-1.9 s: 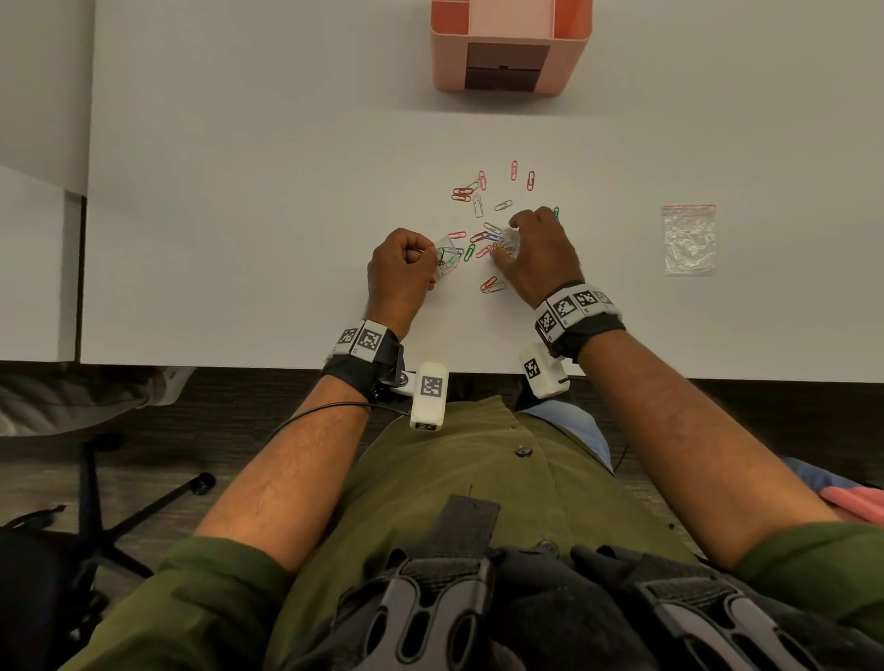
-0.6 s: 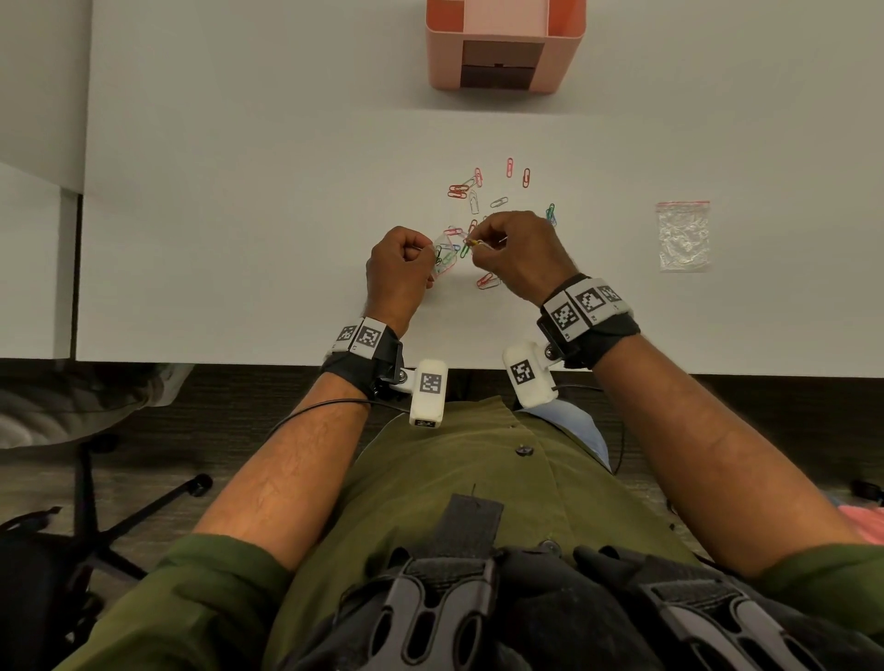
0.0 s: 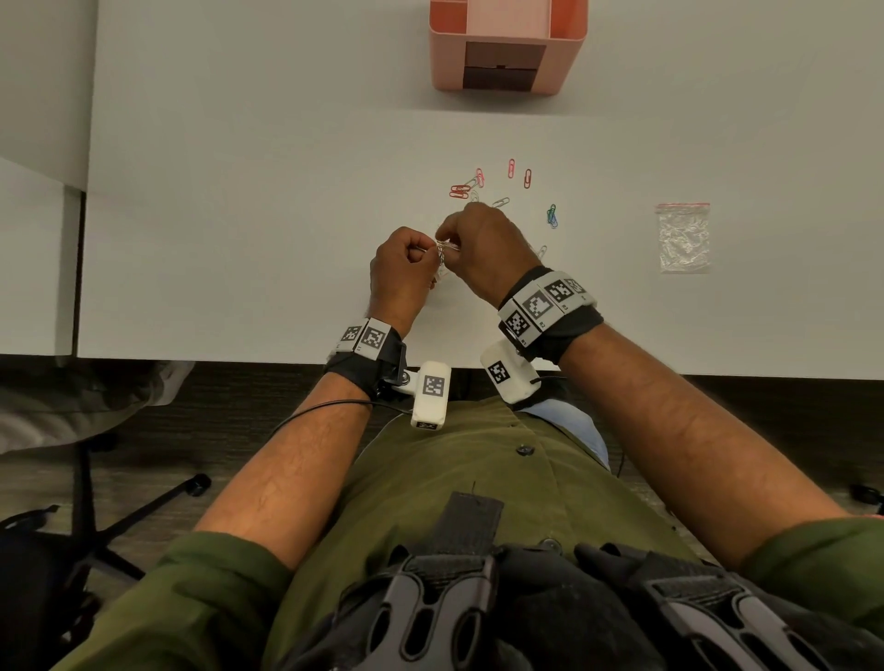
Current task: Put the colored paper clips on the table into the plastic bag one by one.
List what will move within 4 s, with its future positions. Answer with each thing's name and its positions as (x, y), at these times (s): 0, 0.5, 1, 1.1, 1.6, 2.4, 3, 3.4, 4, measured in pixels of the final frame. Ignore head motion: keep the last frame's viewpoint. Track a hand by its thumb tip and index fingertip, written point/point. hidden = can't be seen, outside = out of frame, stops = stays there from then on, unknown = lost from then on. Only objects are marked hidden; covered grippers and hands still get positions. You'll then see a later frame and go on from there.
bunch of red paper clips: (460, 191) (460, 191) (460, 191) (460, 191) (467, 211) (478, 244) (475, 247) (483, 245) (483, 245)
right hand: (442, 247)/(441, 234) (447, 250)/(441, 234) (485, 221)/(478, 206) (485, 215)/(488, 181) (443, 251)/(460, 187) (486, 286)/(480, 231) (488, 245)/(492, 245) (494, 233)/(489, 231) (466, 253)/(468, 248)

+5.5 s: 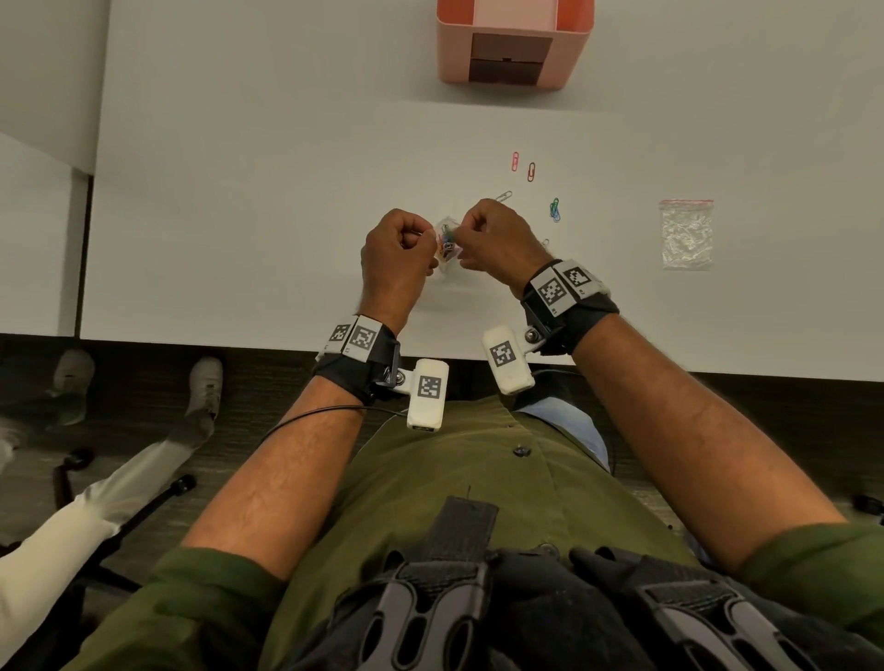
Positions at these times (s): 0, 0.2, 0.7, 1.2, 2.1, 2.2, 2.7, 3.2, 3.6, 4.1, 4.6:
green paper clip: (554, 205) (554, 205) (554, 205) (549, 205) hidden hidden hidden (527, 210) stops
right hand: (456, 232)/(463, 236) (444, 240)/(449, 240) (463, 244)/(470, 239) (538, 272)/(542, 216) (504, 239)/(507, 235) (509, 236)/(508, 231) (477, 235)/(473, 231) (455, 231)/(446, 227) (488, 222)/(475, 213) (502, 201)/(534, 153) (485, 256)/(479, 224)

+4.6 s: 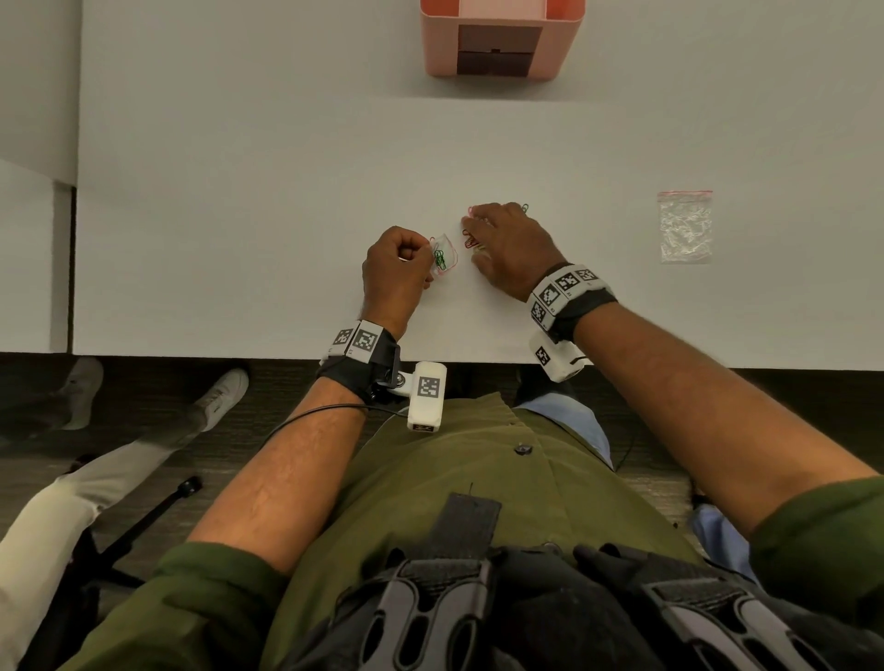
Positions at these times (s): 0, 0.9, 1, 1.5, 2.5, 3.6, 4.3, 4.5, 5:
clear zip bag with paper clips: (442, 256) (442, 254) (442, 253) (440, 256) (438, 255) (421, 253) (434, 256) stops
bunch of red paper clips: (471, 239) (471, 239) (471, 239) hidden hidden hidden (489, 229) (490, 235) (484, 243)
left hand: (422, 249)/(424, 249) (421, 245)/(423, 245) (421, 245)/(425, 245) (424, 243)/(427, 243) (423, 246)/(425, 246) (405, 240)/(409, 240) (414, 245)/(419, 244) stops
right hand: (480, 257)/(472, 223) (497, 220)/(493, 215) (490, 222)/(487, 216) (463, 246)/(448, 246) (453, 231)/(443, 223) (461, 283)/(464, 234) (505, 272)/(499, 200) (499, 259)/(482, 208) (505, 239)/(498, 240)

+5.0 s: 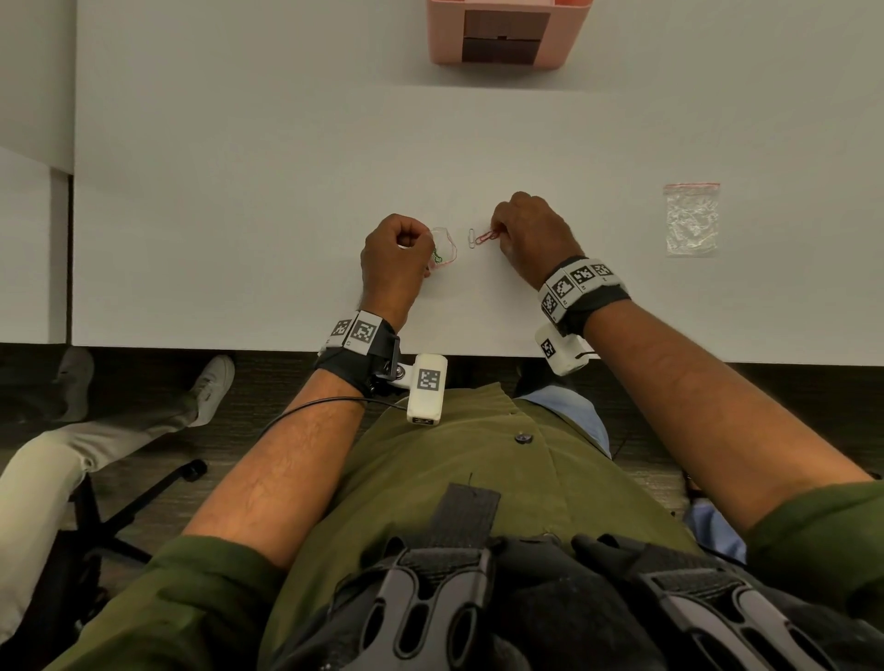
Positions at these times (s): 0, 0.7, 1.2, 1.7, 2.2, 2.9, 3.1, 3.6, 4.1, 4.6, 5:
green paper clip: (524, 204) (524, 204) (524, 204) (524, 204) (526, 235) (497, 221) (499, 224) (505, 232) stops
bunch of red paper clips: (489, 235) (463, 231) (452, 243) (443, 253) (445, 254) hidden hidden hidden hidden hidden hidden
right hand: (510, 232)/(503, 232) (473, 235)/(468, 229) (458, 243)/(442, 230) (533, 225)/(516, 195) (531, 249)/(527, 232) (465, 241)/(507, 215) (490, 236)/(504, 224) (498, 270)/(507, 224) (505, 235)/(509, 234) (511, 235)/(514, 234) (454, 248)/(450, 242)

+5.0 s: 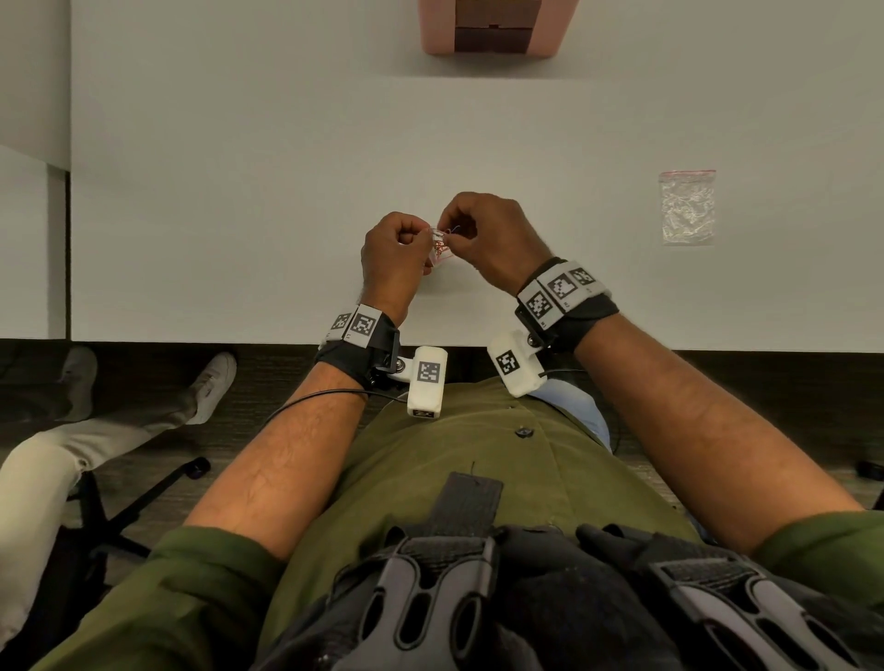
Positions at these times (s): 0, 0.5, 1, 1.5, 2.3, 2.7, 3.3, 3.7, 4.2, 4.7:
green paper clip: (498, 221) (498, 221) (498, 221) (484, 211) hidden hidden hidden hidden hidden hidden
right hand: (447, 237)/(443, 231) (456, 232)/(440, 217) (520, 243)/(517, 211) (495, 208)/(489, 207) (480, 224)/(478, 219) (492, 230)/(484, 216) (495, 213)/(484, 211) (493, 223)/(491, 212) (495, 228)/(491, 217) (445, 232)/(439, 220)

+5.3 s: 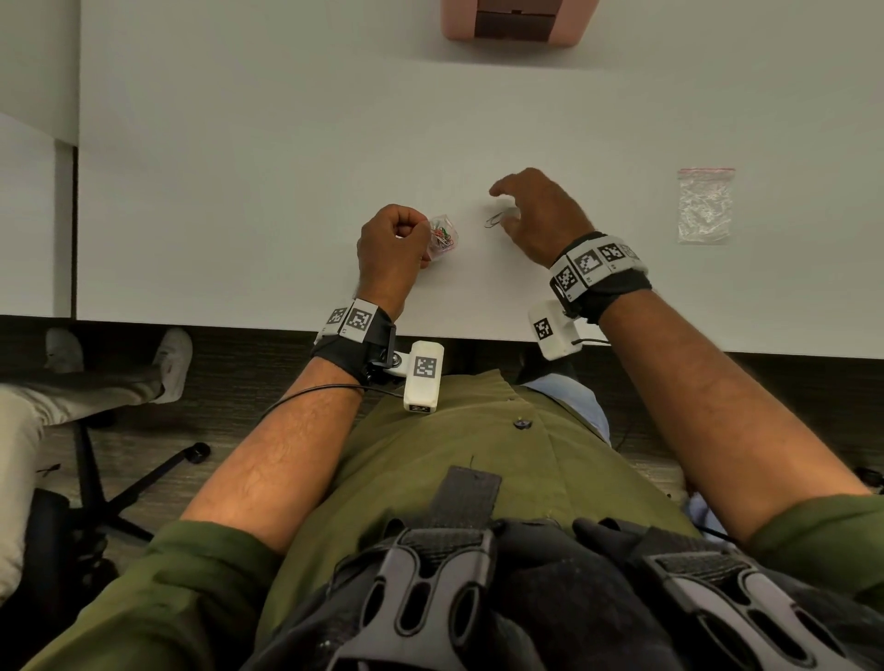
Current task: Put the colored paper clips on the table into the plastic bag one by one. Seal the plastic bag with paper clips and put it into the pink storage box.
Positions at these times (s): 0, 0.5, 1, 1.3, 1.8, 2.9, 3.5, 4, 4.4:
clear zip bag with paper clips: (442, 237) (439, 234) (439, 231) (437, 230) (431, 236) (477, 221) (493, 223) (497, 213) (497, 213)
white paper clip: (495, 220) (492, 223) (492, 226) (451, 208) hidden hidden hidden hidden hidden
left hand: (419, 227)/(424, 225) (417, 226)/(422, 224) (418, 222)/(425, 219) (417, 219)/(423, 219) (413, 218)/(419, 216) (452, 203)/(466, 197) (482, 198)/(486, 201) (483, 187)/(487, 191) (482, 190)/(484, 191)
right hand: (508, 218)/(496, 197) (499, 225)/(503, 223) (502, 230)/(501, 230) (460, 204)/(453, 203) (437, 218)/(435, 205) (496, 200)/(494, 208) (514, 206)/(514, 200) (521, 189)/(520, 186) (521, 188)/(519, 186)

